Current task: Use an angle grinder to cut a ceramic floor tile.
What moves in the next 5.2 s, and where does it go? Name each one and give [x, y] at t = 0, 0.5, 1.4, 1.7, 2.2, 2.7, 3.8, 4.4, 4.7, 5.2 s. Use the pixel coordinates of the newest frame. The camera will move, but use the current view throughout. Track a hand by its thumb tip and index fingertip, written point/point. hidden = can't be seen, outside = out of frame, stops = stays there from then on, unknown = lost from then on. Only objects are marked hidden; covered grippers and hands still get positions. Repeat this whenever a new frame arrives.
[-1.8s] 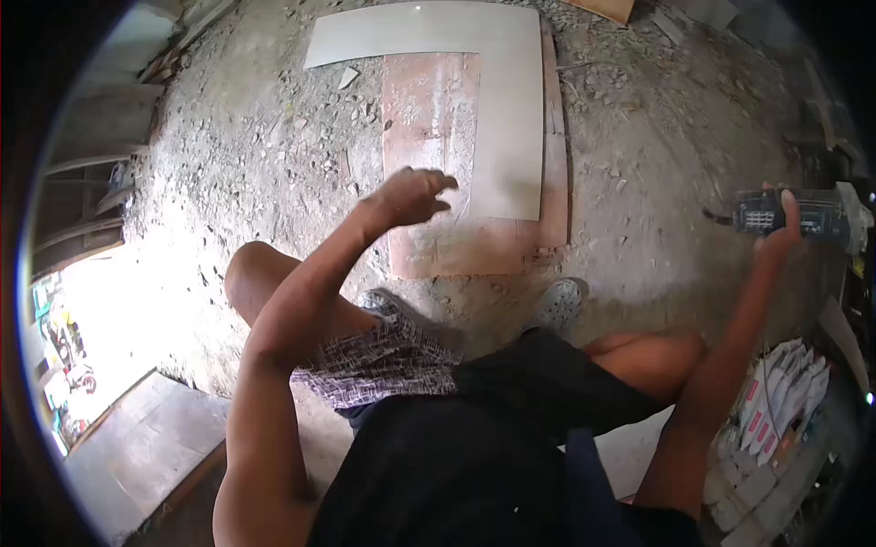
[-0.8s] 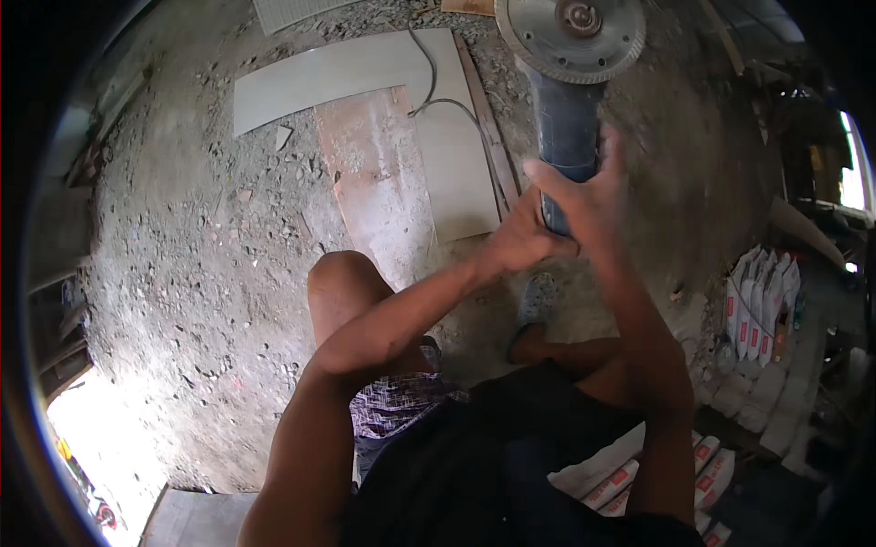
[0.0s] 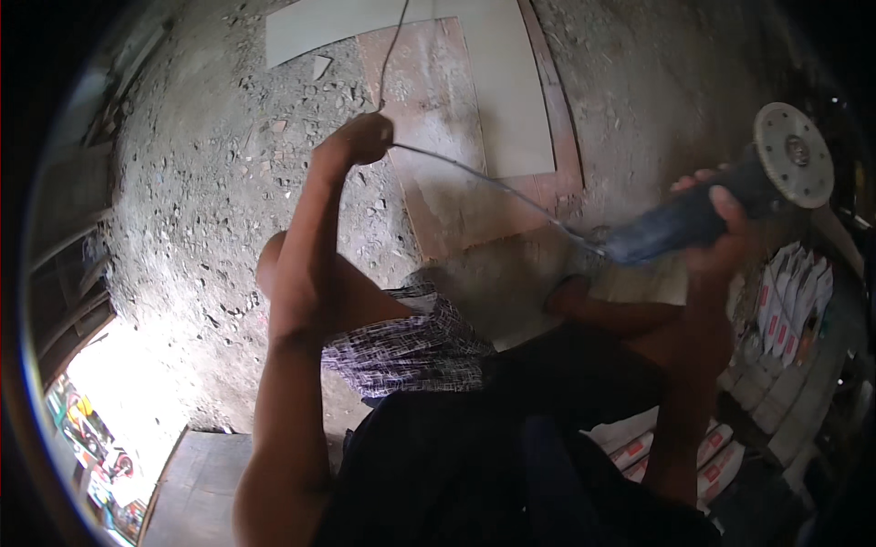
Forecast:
blue angle grinder: [712, 208] [521, 200] [573, 214] [562, 205] [557, 218] [530, 222] [568, 224] [566, 219] [569, 223] [622, 212]
black power cord: [397, 145] [385, 176] [443, 90] [449, 94] [424, 128] [457, 156] [422, 138] [422, 138] [422, 138] [456, 130]
left hand: [375, 143]/[383, 145] [393, 177]/[385, 164] [453, 72]/[457, 88] [455, 101]/[456, 93] [426, 120]/[421, 125] [474, 215]/[471, 203] [499, 179]/[483, 173] [499, 173]/[491, 169] [503, 131]/[487, 133] [492, 166]/[480, 151]
right hand: [719, 193]/[714, 168] [506, 195]/[512, 191] [560, 216]/[560, 208] [551, 203]/[549, 203] [538, 215]/[540, 212] [514, 225]/[518, 223] [553, 221]/[567, 209] [547, 220]/[566, 203] [553, 223]/[573, 206] [607, 207]/[601, 210]

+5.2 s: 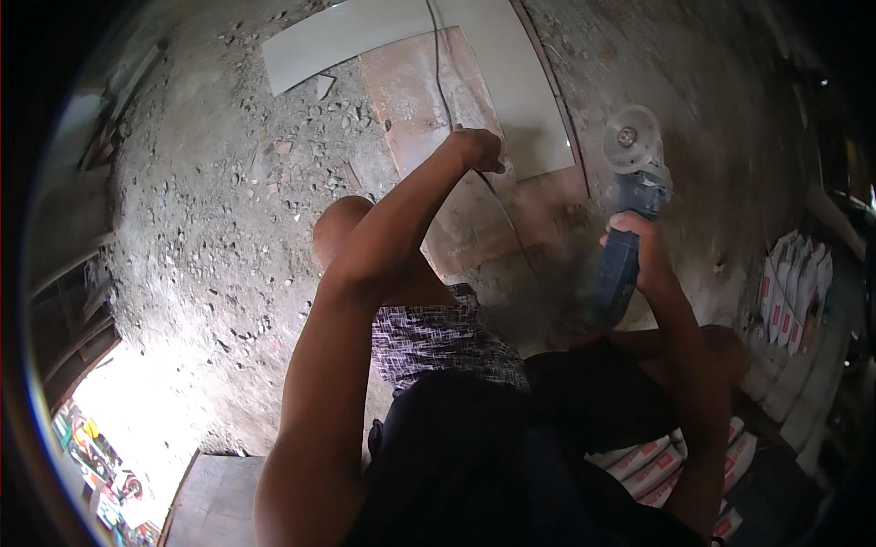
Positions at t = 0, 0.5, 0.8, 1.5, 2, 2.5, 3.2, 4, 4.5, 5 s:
blue angle grinder: [631, 222] [665, 183] [661, 153] [615, 157] [615, 158] [614, 161] [611, 163] stops
black power cord: [463, 148] [493, 139] [609, 71] [570, 73] stops
left hand: [499, 181]/[485, 166] [502, 122]/[496, 105] [601, 136]/[582, 113] [569, 266]/[563, 237] [591, 262]/[575, 224] [603, 253]/[596, 228] [631, 217]/[616, 189] [621, 220]/[607, 192] stops
right hand: [618, 218]/[611, 220] [656, 176]/[648, 172] [650, 152]/[658, 130] [602, 147]/[602, 148] [603, 150]/[601, 147] [601, 158]/[603, 155] [598, 158]/[602, 149] [587, 151]/[590, 153] [606, 136]/[588, 140] [613, 134]/[598, 150]

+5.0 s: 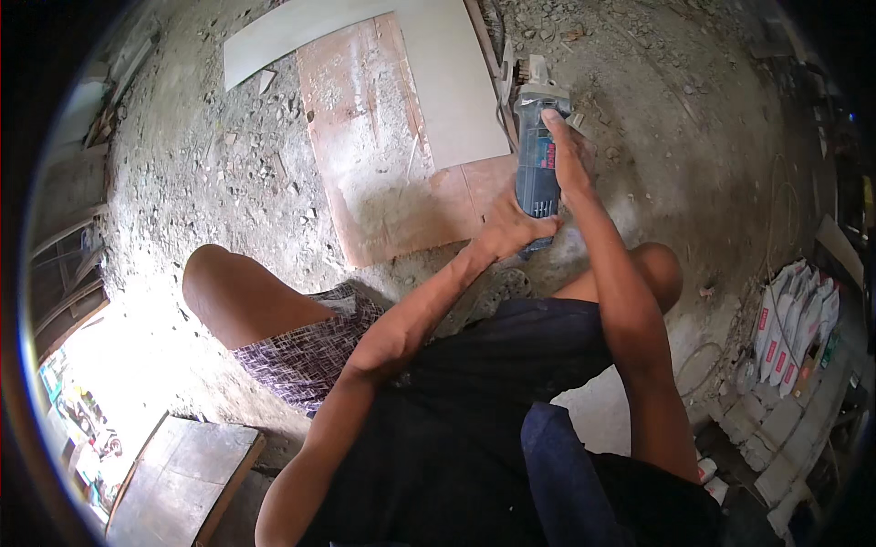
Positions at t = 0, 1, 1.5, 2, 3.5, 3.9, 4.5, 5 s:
blue angle grinder: [539, 150] [551, 165] [498, 174] [495, 192] [679, 161] [682, 184] hidden hidden
black power cord: [501, 41] [501, 41] [501, 41] [501, 41] [499, 66] [492, 46] hidden hidden
left hand: [558, 222]/[544, 180] [554, 289]/[567, 234] [477, 236]/[486, 220] [478, 229]/[480, 208] [406, 215]/[408, 187] [381, 207]/[387, 186] [147, 422]/[152, 413] [49, 240]/[61, 231]
right hand: [547, 114]/[538, 135] [531, 159]/[541, 150] [478, 173]/[486, 177] [471, 186]/[485, 184] [678, 133]/[668, 133] [685, 154]/[672, 156] unknown

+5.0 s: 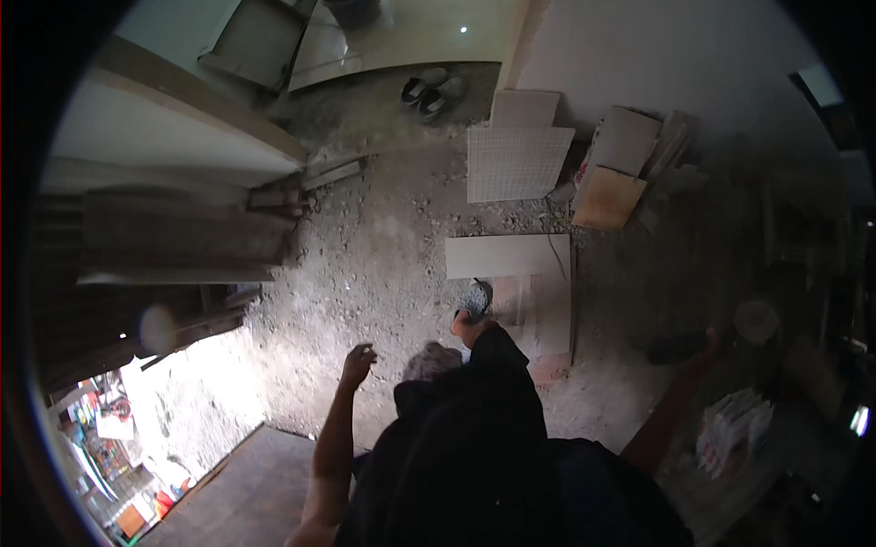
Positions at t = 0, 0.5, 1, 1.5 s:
blue angle grinder: [705, 343] [711, 328] [738, 356] [733, 345]
black power cord: [561, 267] [531, 221] [489, 131] [496, 146]
left hand: [369, 354]/[368, 346] [455, 183]/[448, 164] [496, 159]/[502, 147] [499, 165]/[506, 160]
right hand: [708, 329]/[707, 321] [717, 329]/[711, 323] [709, 350]/[701, 354] [690, 344]/[684, 347]

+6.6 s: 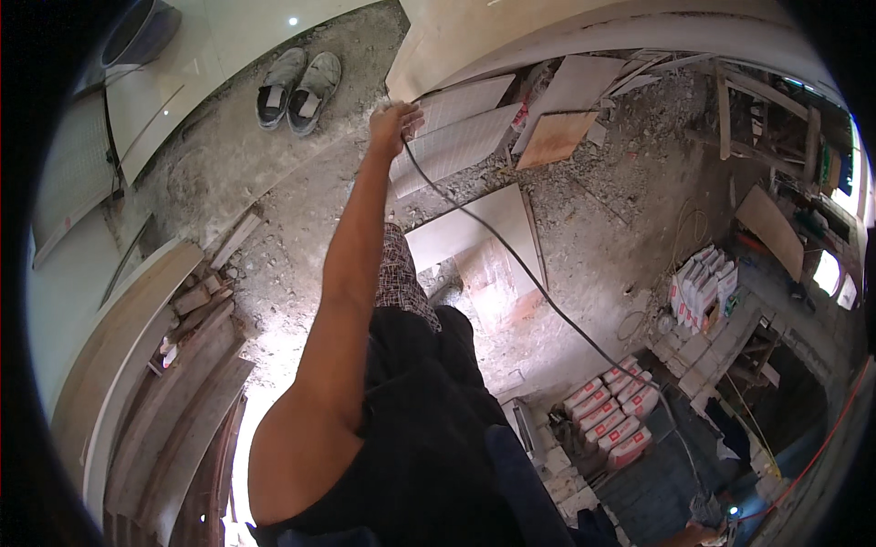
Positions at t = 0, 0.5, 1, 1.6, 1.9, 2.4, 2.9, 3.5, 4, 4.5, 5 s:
blue angle grinder: hidden hidden [710, 471] [686, 435] [676, 426] [648, 421] [611, 384] [565, 377] [570, 373] [548, 333] [542, 304]
black power cord: [486, 226] [481, 223] [466, 213] [429, 298] [427, 348] [502, 342] [501, 338] [536, 421] [515, 391] [524, 352] [504, 320]
left hand: [403, 101]/[409, 100] [418, 101]/[408, 105] [320, 155]/[323, 154] [284, 277]/[277, 276] [299, 305]/[290, 302] [397, 326]/[387, 315] [404, 445]/[401, 445] [505, 446]/[505, 439] [515, 447]/[519, 439] [549, 412]/[547, 409] [523, 335]/[518, 330]

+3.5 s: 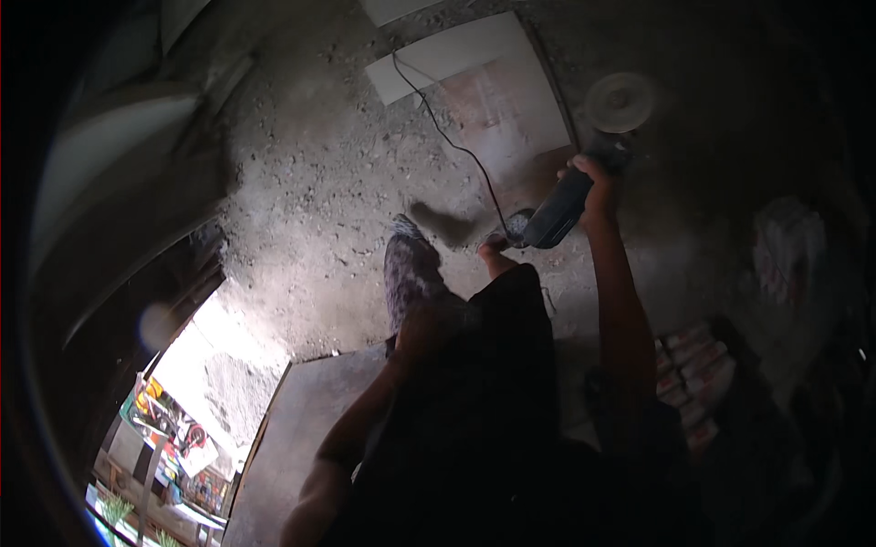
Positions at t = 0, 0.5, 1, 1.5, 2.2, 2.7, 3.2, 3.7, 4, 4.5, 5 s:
blue angle grinder: [580, 185] [596, 199] [572, 178] [578, 176] [569, 171] [569, 176] [568, 177] [576, 171] [576, 174] [571, 175] [567, 177]
black power cord: [452, 144] [451, 146] [509, 146] [508, 157] [528, 193] stops
left hand: [456, 328]/[460, 316] [493, 362]/[505, 353] [570, 325]/[569, 322] [541, 196]/[534, 187] [504, 177]/[483, 161] [511, 184]/[482, 159] [513, 181]/[484, 156] [509, 182]/[476, 162] [516, 184]/[497, 165] [511, 174]/[489, 160] [522, 182]/[491, 157]
right hand: [581, 159]/[576, 155] [588, 180]/[586, 179] [564, 173]/[568, 168] [570, 167]/[574, 165] [560, 171]/[563, 167] [557, 173]/[562, 168] [557, 176]/[562, 171] [560, 173]/[565, 164] [565, 174]/[569, 165] [560, 175]/[562, 171] [558, 178]/[561, 170]

